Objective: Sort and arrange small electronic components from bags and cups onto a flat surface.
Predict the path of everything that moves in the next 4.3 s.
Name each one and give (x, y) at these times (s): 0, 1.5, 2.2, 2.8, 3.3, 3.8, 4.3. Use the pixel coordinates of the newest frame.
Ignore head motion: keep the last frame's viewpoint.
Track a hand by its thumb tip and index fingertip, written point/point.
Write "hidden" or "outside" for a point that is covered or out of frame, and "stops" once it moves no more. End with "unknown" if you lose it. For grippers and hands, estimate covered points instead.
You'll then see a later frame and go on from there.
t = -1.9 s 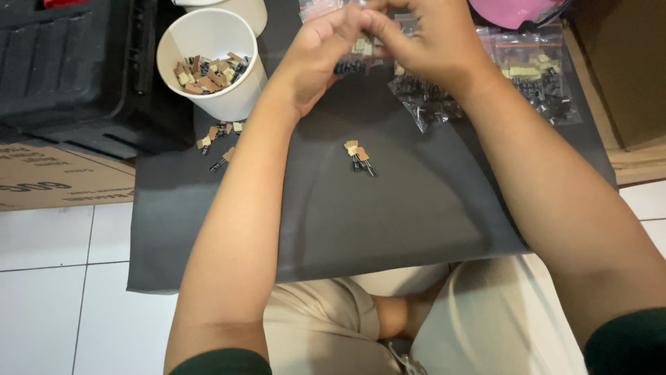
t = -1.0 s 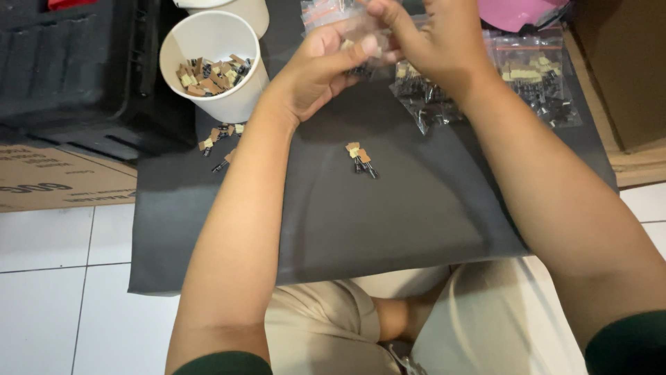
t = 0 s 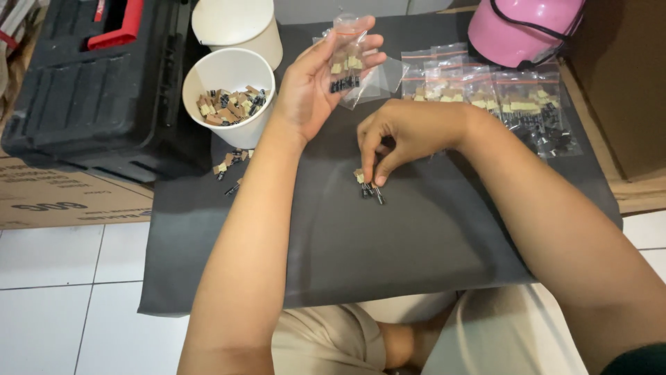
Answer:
small clear zip bag of capacitors: (347, 63) (366, 77) (364, 81) (374, 81) (367, 77) stops
black capacitor with brown paper tab: (377, 191) (376, 58) hidden hidden hidden hidden hidden
left hand: (335, 31)/(370, 24) (364, 52)/(391, 56) (367, 58)/(391, 55) (371, 53)/(397, 59) (365, 49)/(390, 53) (365, 42)/(396, 44) (373, 66)/(391, 39)
right hand: (376, 190)/(364, 183) (382, 46)/(386, 44) (372, 58)/(373, 55) (373, 50)/(379, 53) (378, 52)/(377, 83) (368, 70)/(376, 64) (372, 66)/(374, 58)

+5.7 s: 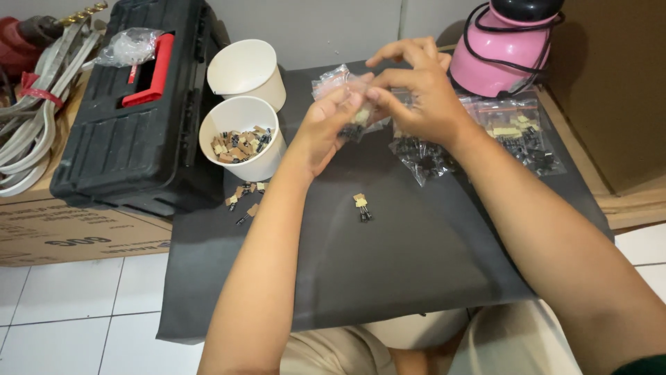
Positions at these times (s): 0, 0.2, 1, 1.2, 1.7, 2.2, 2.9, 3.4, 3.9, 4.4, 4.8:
small clear zip bag of capacitors: (360, 112) (359, 109) (360, 106) (361, 115) (363, 117) (336, 103) (340, 102) (358, 112) (361, 118) (358, 112) (357, 112)
black capacitor with yellow paper tab: (362, 208) (362, 208) (362, 208) (362, 208) (362, 208) (362, 208) (361, 180) (374, 82) (369, 99) hidden hidden
left hand: (358, 95)/(372, 79) (373, 118)/(381, 89) (340, 83)/(384, 88) (348, 87)/(381, 91) (345, 89)/(376, 94) (318, 72)/(357, 73) (323, 71)/(361, 72) (353, 84)/(385, 95) (356, 87)/(385, 98) (347, 82)/(377, 94) (346, 81)/(372, 95)
right hand: (368, 94)/(370, 98) (370, 86)/(373, 91) (381, 74)/(377, 84) (375, 86)/(369, 96) (371, 88)/(367, 97) (357, 175)/(356, 166) (368, 172)/(363, 166) (383, 64)/(380, 64) (377, 84)/(372, 81) (370, 82)/(366, 85) (369, 93)/(361, 97)

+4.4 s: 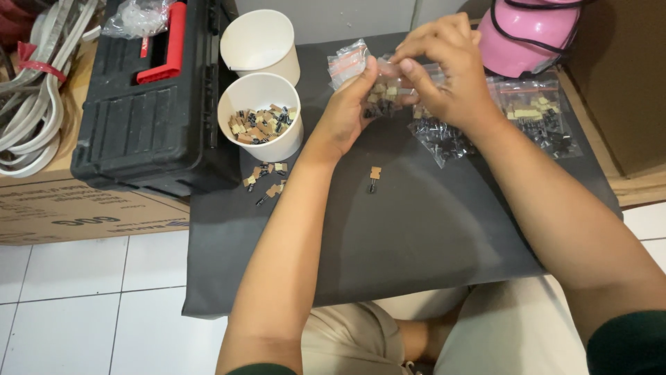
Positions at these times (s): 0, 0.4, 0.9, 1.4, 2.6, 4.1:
small clear zip bag of capacitors: (384, 92) (383, 91) (384, 95) (387, 95) (384, 82) (368, 74)
black capacitor with brown paper tab: (375, 178) (375, 178) (375, 178) (375, 178) (375, 178) (408, 40)
left hand: (375, 60)/(402, 73) (374, 59)/(398, 74) (381, 63)/(407, 74) (384, 65)/(409, 78) (385, 88)/(396, 57) (354, 46)/(385, 38)
right hand: (401, 60)/(395, 63) (400, 72)/(388, 76) (397, 75)/(404, 92) (393, 78)/(405, 100) (404, 58)/(394, 48) (424, 32)/(420, 23)

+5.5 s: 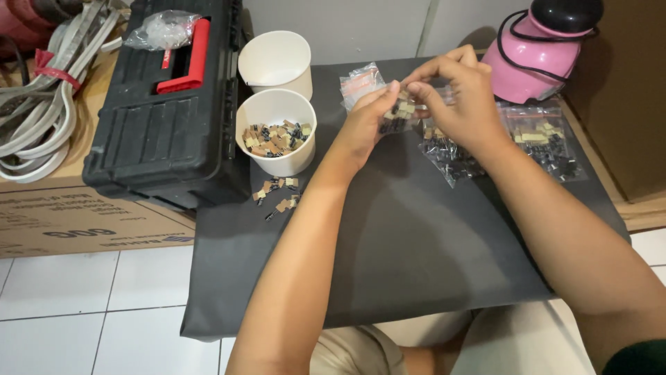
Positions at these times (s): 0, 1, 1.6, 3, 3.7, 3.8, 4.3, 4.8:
small clear zip bag of capacitors: (401, 109) (405, 110) (401, 112) (394, 81) (386, 87) (386, 87) (401, 77) (399, 74)
left hand: (399, 83)/(420, 90) (403, 87)/(423, 94) (399, 85)/(424, 86) (388, 92)/(380, 69) (384, 94)/(378, 93) (384, 98)/(380, 91) (394, 88)/(388, 76) (393, 87)/(390, 83)
right hand: (411, 88)/(409, 84) (408, 89)/(412, 88) (405, 99)/(405, 91) (419, 79)/(426, 62) (396, 103)/(406, 80) (396, 105)/(403, 76) (410, 94)/(419, 66) (410, 87)/(415, 64)

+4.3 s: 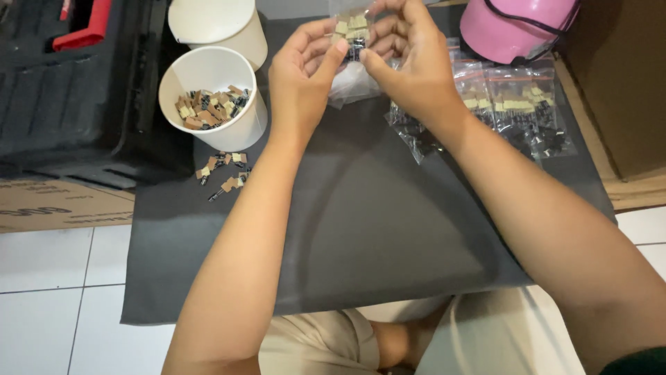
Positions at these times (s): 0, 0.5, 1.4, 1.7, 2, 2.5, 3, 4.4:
small clear zip bag of capacitors: (352, 29) (348, 25) (344, 20) (332, 28) (340, 22) (332, 40) (343, 59) (362, 58)
left hand: (343, 43)/(339, 29) (342, 42)/(339, 37) (351, 45)/(343, 26) (347, 49)/(334, 20) (348, 43)/(340, 31) (321, 25)/(315, 27) (341, 32)/(333, 33) (351, 39)/(352, 45)
right hand: (364, 51)/(371, 14) (358, 41)/(365, 11) (360, 41)/(365, 33) (354, 51)/(362, 32) (359, 37)/(360, 29) (357, 44)/(348, 37) (353, 58)/(360, 28) (371, 17)/(376, 26)

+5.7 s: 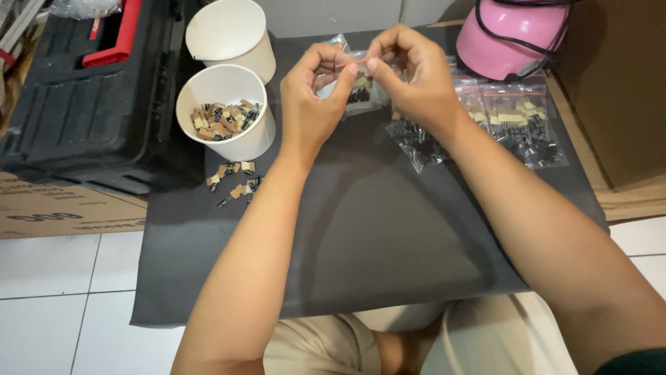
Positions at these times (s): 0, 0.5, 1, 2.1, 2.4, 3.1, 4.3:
small clear zip bag of capacitors: (360, 81) (361, 89) (363, 86) (405, 21) (469, 72) (487, 115) hidden
left hand: (352, 67)/(350, 67) (355, 74)/(351, 78) (348, 68)/(355, 69) (382, 77)/(362, 36) (435, 155)/(448, 87) (461, 174)/(456, 104) (458, 182)/(472, 108)
right hand: (368, 59)/(372, 59) (363, 70)/(370, 71) (381, 59)/(370, 62) (407, 24)/outside (475, 69)/(478, 72) (452, 129)/(463, 97) (487, 129)/(531, 95)

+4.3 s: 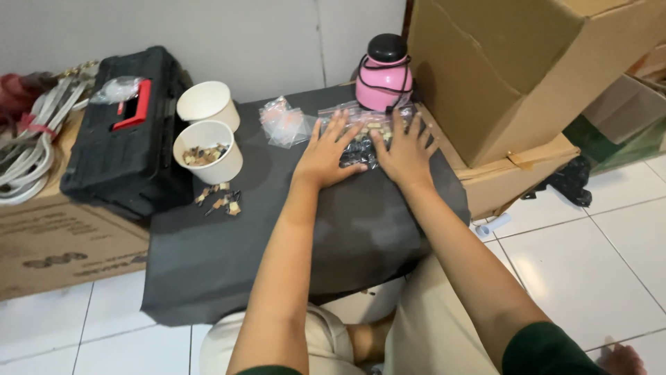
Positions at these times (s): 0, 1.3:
left hand: (367, 172)/(363, 124) (233, 231)/(192, 209)
right hand: (373, 134)/(397, 112) (226, 148)/(233, 130)

